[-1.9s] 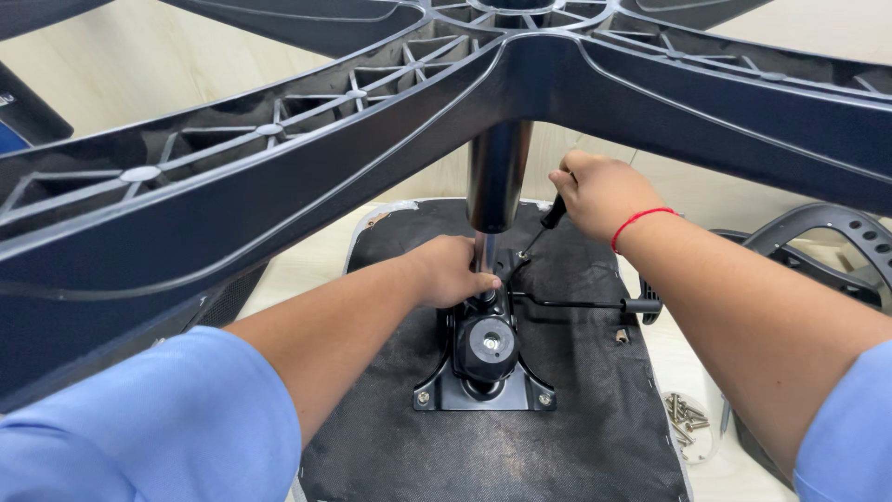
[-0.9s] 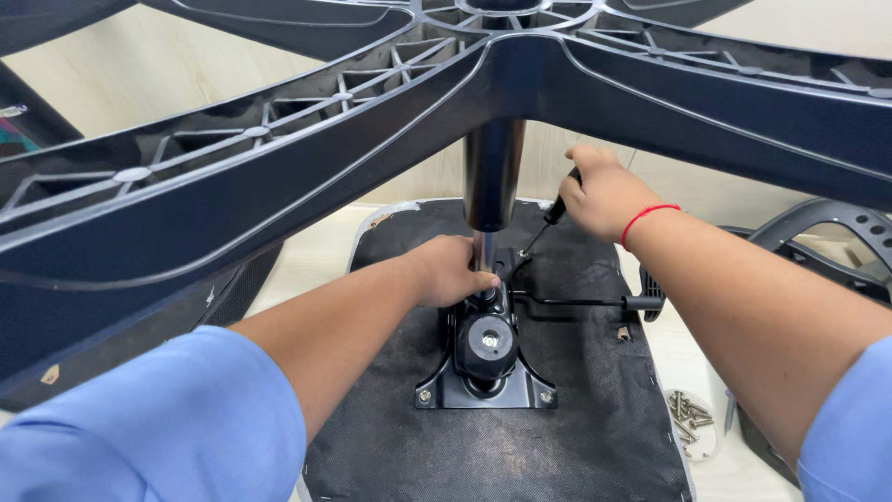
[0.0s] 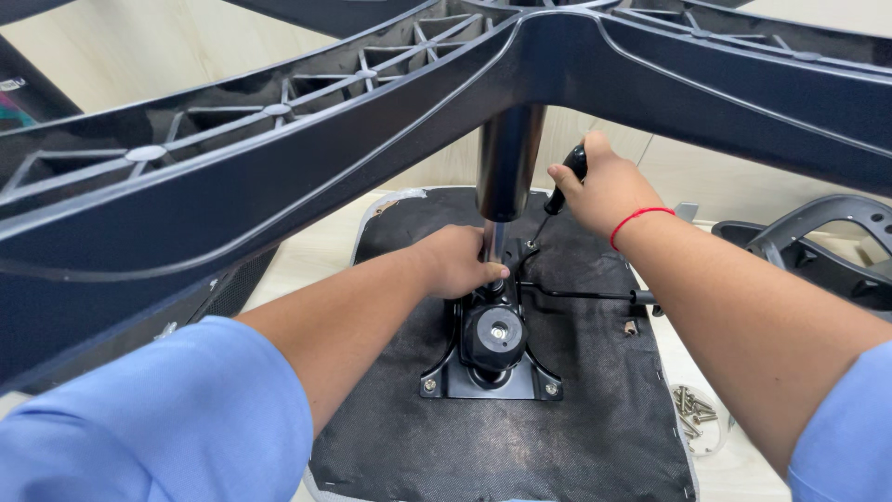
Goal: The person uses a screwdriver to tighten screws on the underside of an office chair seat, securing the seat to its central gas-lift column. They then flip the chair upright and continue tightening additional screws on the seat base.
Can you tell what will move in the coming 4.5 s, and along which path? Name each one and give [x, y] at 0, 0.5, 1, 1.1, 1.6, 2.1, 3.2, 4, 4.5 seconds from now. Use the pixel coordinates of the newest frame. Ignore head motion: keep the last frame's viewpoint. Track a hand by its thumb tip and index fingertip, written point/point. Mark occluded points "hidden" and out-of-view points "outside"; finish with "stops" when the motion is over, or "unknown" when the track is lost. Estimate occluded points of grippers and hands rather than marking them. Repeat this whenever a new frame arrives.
black-handled screwdriver: [556, 201] [581, 203] [588, 256] [586, 264] [582, 284] [582, 288] [420, 253] [438, 223] [441, 223]
black five-star chair base: [537, 21] [537, 21] [529, 2] [524, 1] outside [524, 15] [602, 16] [615, 48] [617, 91]
left hand: [505, 273]/[492, 258] [474, 231]/[464, 229] [439, 108]/[487, 139] [438, 107]/[489, 140] [442, 40]/[506, 146] [595, 49]/[669, 127] [388, 130]/[409, 163] [372, 59]/[410, 106] [426, 264]/[440, 251]
right hand: [554, 168]/[586, 156] [599, 174]/[628, 166] [623, 208]/[648, 205] [619, 214]/[644, 213] [612, 240]/[641, 237] [618, 248]/[641, 227] [427, 243]/[452, 255] [444, 209]/[486, 177] [450, 205]/[480, 176]

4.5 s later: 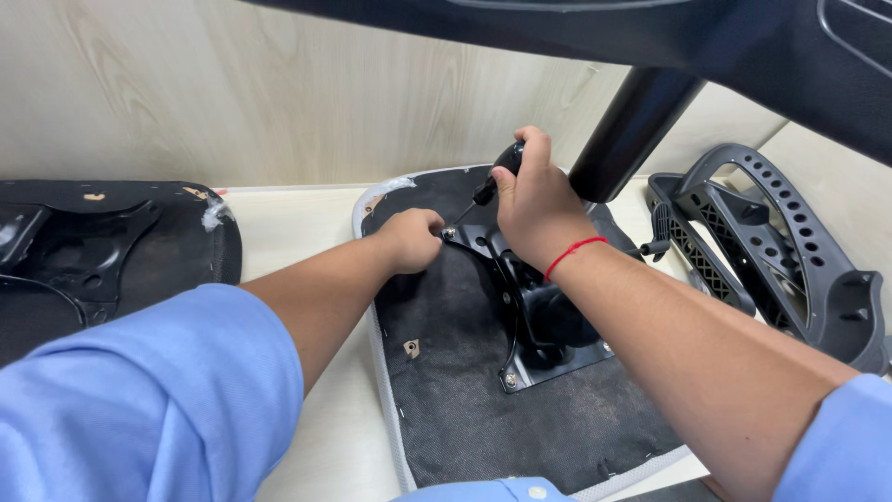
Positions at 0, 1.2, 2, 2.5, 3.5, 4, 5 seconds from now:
black-handled screwdriver: [486, 191] [472, 185] [466, 173] stops
left hand: [433, 242]/[439, 226] [438, 264]/[456, 235] [436, 274]/[457, 232] stops
right hand: [500, 171]/[524, 136] [478, 164]/[503, 120] [471, 133]/[477, 122] [470, 130]/[478, 136] [472, 133]/[480, 124] [469, 129]/[476, 128] [463, 138]/[483, 125]

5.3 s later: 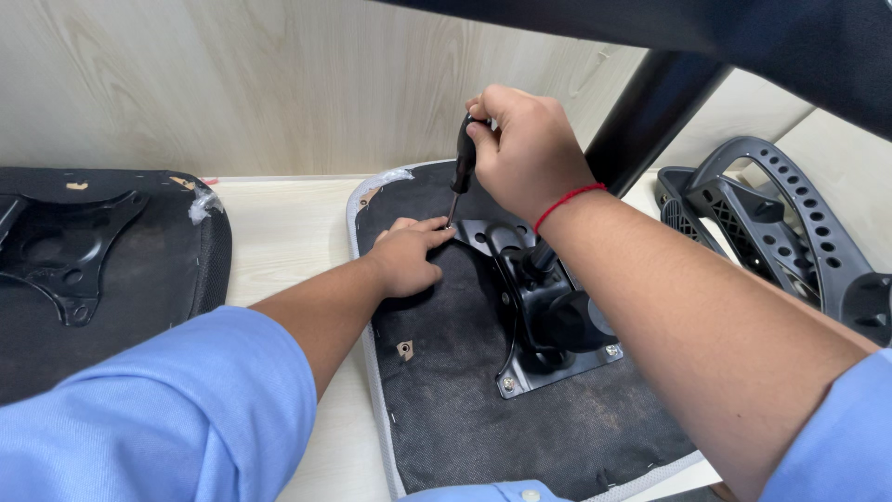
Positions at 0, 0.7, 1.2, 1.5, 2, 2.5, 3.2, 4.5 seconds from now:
right hand: [463, 118]/[467, 116] [468, 115]/[475, 113] [459, 121]/[475, 131] [462, 114]/[459, 108] [456, 124]/[481, 133] [458, 132]/[485, 137] [455, 119]/[464, 118] [447, 134]/[474, 136]

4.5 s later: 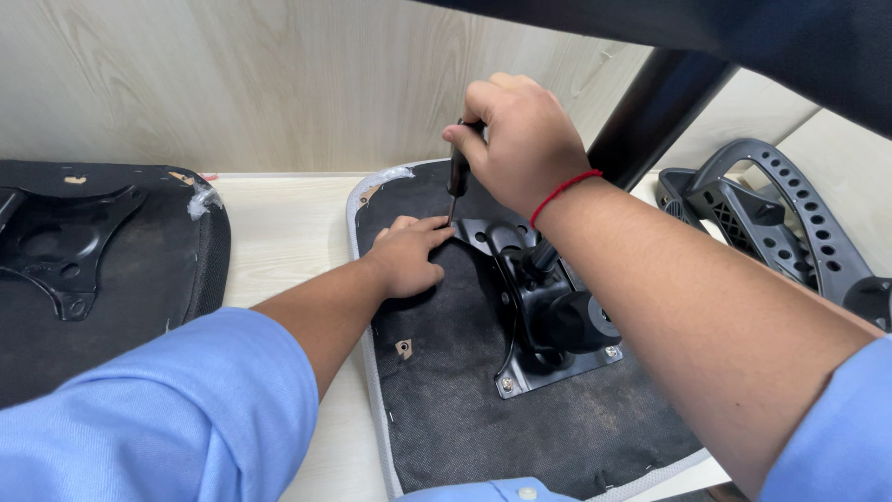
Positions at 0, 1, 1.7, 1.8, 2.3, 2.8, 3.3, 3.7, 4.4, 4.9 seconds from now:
black-handled screwdriver: [459, 170] [452, 163] [462, 166] [463, 166] [463, 182] [470, 172] [467, 154] [455, 158] [464, 163] [458, 172]
left hand: [434, 276]/[450, 228] [434, 276]/[449, 227] [435, 278]/[435, 216] [434, 278]/[435, 217] [429, 278]/[443, 222] [468, 239]/[449, 196] [467, 179]/[460, 167] [472, 173]/[459, 166] [477, 196]/[462, 181] [472, 198]/[469, 179]
right hand: [450, 133]/[477, 135] [465, 119]/[452, 109] [485, 127]/[477, 125] [471, 125]/[473, 111] [464, 126]/[488, 133] [469, 133]/[491, 98] [481, 164]/[480, 122] [465, 136]/[478, 130] [472, 129]/[478, 121] [448, 125]/[480, 141]

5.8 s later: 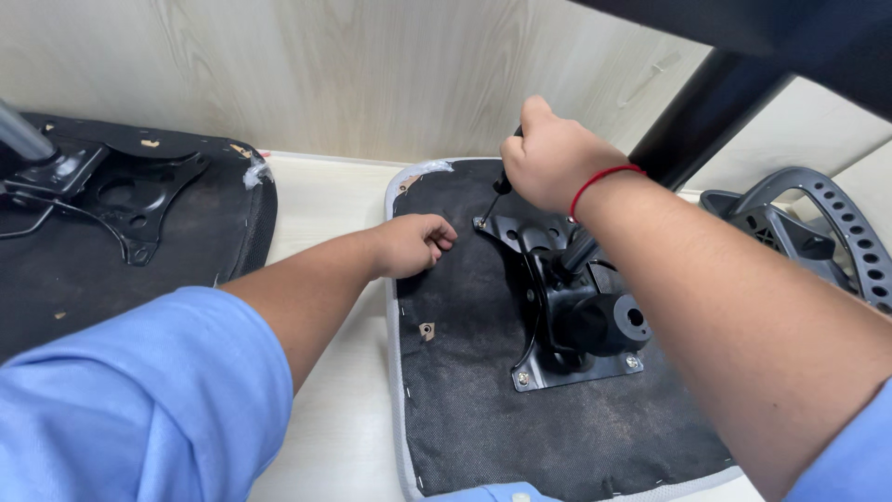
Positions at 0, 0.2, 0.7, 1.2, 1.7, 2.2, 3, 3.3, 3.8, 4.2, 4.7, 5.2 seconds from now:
black-handled screwdriver: [505, 181] [499, 178] [505, 180] [516, 133] [524, 149] [507, 160] [606, 215] [681, 285] [696, 309] [738, 337] [699, 319] [689, 316]
black five-star chair base: [794, 25] [794, 25] [794, 25] [794, 25] [794, 25] [794, 25] [794, 25] [794, 25] outside outside outside outside
left hand: [428, 260]/[454, 242] [423, 259]/[449, 240] [447, 299]/[459, 270] [510, 178]/[525, 111] [531, 152]/[516, 120] [513, 167]/[510, 116] [483, 211]/[501, 182] [553, 191]/[562, 163] outside outside outside [677, 185]/[629, 229]
right hand: [519, 138]/[537, 135] [514, 146]/[532, 137] [499, 134]/[540, 168] [512, 136]/[538, 129] [547, 141]/[534, 127] [518, 127]/[529, 117] [697, 213]/[691, 194] [800, 300]/[782, 287] [790, 333]/[772, 318] [743, 390]/[718, 339] [698, 345]/[707, 336] [690, 340]/[697, 335]

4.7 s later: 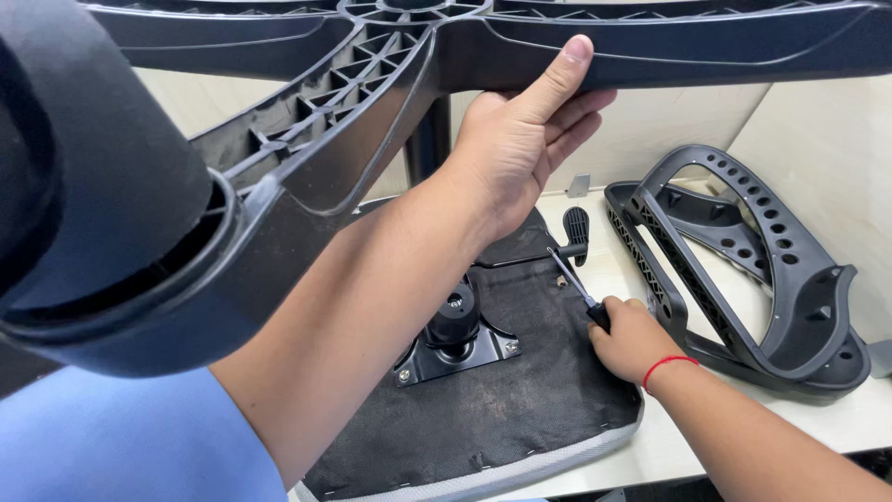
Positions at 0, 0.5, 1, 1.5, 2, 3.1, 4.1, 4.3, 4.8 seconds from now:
black-handled screwdriver: [591, 304] [587, 302] [601, 310] [597, 340] [583, 381] [606, 383] [563, 276] [569, 282] [590, 332]
office chair seat with gas-lift column: [450, 323] [450, 323] [454, 319] [437, 322] [427, 335] [409, 344] [417, 338] [414, 335] [406, 318]
black five-star chair base: [415, 25] [416, 17] [424, 19] [411, 24] [408, 37] [407, 69] [402, 80] [397, 76] [383, 46]
left hand: [583, 50]/[597, 67] [461, 192]/[454, 234] [466, 152]/[423, 136] [461, 152]/[417, 139] [446, 161]/[387, 129] [441, 158]/[396, 136] [438, 177]/[408, 156] [434, 175]/[403, 153] [423, 171]/[389, 144]
right hand: [590, 327]/[604, 319] [589, 325]/[602, 319] [600, 333]/[602, 336] [590, 359]/[586, 366] [568, 397]/[559, 405] [579, 391]/[579, 394] [558, 289]/[557, 266] [566, 296]/[563, 282] [578, 343]/[580, 338]

